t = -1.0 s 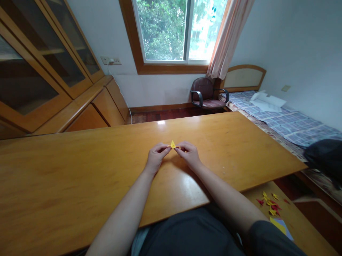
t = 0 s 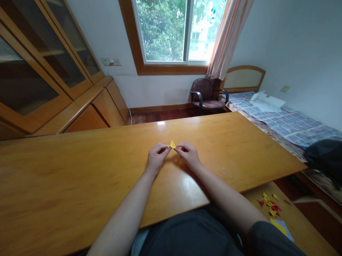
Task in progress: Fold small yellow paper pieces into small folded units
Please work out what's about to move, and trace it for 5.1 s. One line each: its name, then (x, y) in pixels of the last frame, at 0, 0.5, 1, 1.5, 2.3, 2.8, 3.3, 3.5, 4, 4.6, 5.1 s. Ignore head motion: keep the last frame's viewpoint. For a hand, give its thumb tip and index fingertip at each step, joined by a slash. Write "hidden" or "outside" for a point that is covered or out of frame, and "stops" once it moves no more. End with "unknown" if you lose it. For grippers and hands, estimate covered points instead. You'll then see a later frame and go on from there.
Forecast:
small yellow origami crane: (173, 145) (174, 145) (211, 137) (229, 140) stops
left hand: (171, 148)/(171, 149) (171, 149)/(172, 149) (172, 151)/(173, 152) (173, 152)/(174, 153) (173, 153)/(174, 154) (174, 150)/(173, 141) (167, 169)/(167, 149) (170, 169)/(169, 149) (171, 169)/(170, 150) unknown
right hand: (175, 149)/(175, 148) (179, 147)/(179, 147) (215, 138)/(214, 138) (235, 139)/(234, 137) (229, 135)/(231, 144) (197, 153)/(194, 143) (179, 167)/(175, 146) (175, 170)/(172, 149) stops

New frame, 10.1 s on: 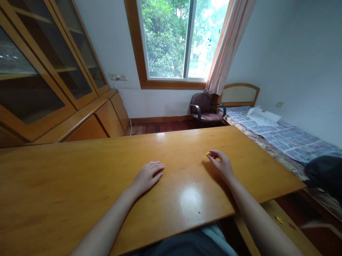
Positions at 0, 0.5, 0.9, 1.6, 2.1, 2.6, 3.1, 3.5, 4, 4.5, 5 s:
small yellow origami crane: (208, 154) (184, 164) (180, 167) (180, 168) (180, 169) (179, 171) (179, 172) (180, 171) (179, 171) (177, 168) (178, 167)
left hand: (162, 173)/(165, 169) (176, 173)/(177, 169) (179, 169)/(180, 170) (178, 170)/(180, 171) (178, 170)/(180, 171) (178, 170)/(179, 172) (179, 171)/(179, 173) (179, 171)/(179, 173) (179, 171)/(179, 172) (176, 167)/(176, 167) (177, 168)/(177, 169)
right hand: (210, 156)/(209, 152) (186, 168)/(185, 164) (184, 171)/(181, 170) (183, 170)/(182, 168) (182, 170)/(182, 171) (182, 170)/(182, 171) (181, 172)/(180, 171) (182, 170)/(183, 169) (182, 171)/(182, 170) (177, 176)/(179, 173) (181, 169)/(179, 170)

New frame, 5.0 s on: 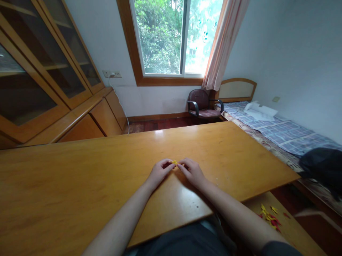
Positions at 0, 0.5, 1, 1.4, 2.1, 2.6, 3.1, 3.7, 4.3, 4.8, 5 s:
small yellow origami crane: (176, 164) (176, 164) (176, 167) (176, 167) (175, 167) (175, 167) (174, 167) (174, 167) (175, 166) (196, 160) (224, 159)
right hand: (179, 166)/(177, 167) (178, 165)/(177, 166) (178, 166)/(178, 168) (177, 166)/(178, 168) (177, 167)/(177, 168) (177, 167)/(176, 169) (177, 168)/(176, 170) (176, 167)/(176, 169) (178, 166)/(177, 168) (201, 161)/(199, 161) (230, 163)/(228, 162)

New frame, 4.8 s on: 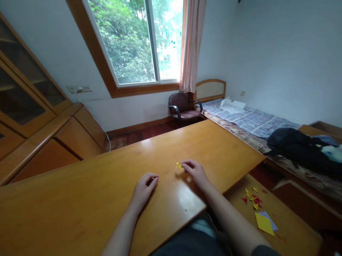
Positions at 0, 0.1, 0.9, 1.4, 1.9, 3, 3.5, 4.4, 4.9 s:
small yellow origami crane: (179, 165) (204, 158) (260, 197) hidden hidden hidden hidden hidden hidden
yellow square paper sheet: (264, 223) (264, 223) (264, 223) (263, 219) (263, 215) (288, 175) (210, 157) (159, 173) (153, 173)
left hand: (157, 178)/(158, 179) (158, 178)/(159, 180) (162, 180)/(160, 180) (162, 181)/(160, 182) (162, 180)/(161, 182) (162, 181)/(162, 183) (162, 180)/(162, 183) (154, 175)/(154, 179) (149, 173)/(146, 168)
right hand: (184, 165)/(182, 165) (209, 161)/(208, 160) (261, 195)/(263, 197) (261, 213)/(265, 214) (258, 216)/(266, 220) (296, 174)/(290, 172) (213, 151)/(210, 153) (165, 166)/(166, 168) (168, 163)/(169, 166)

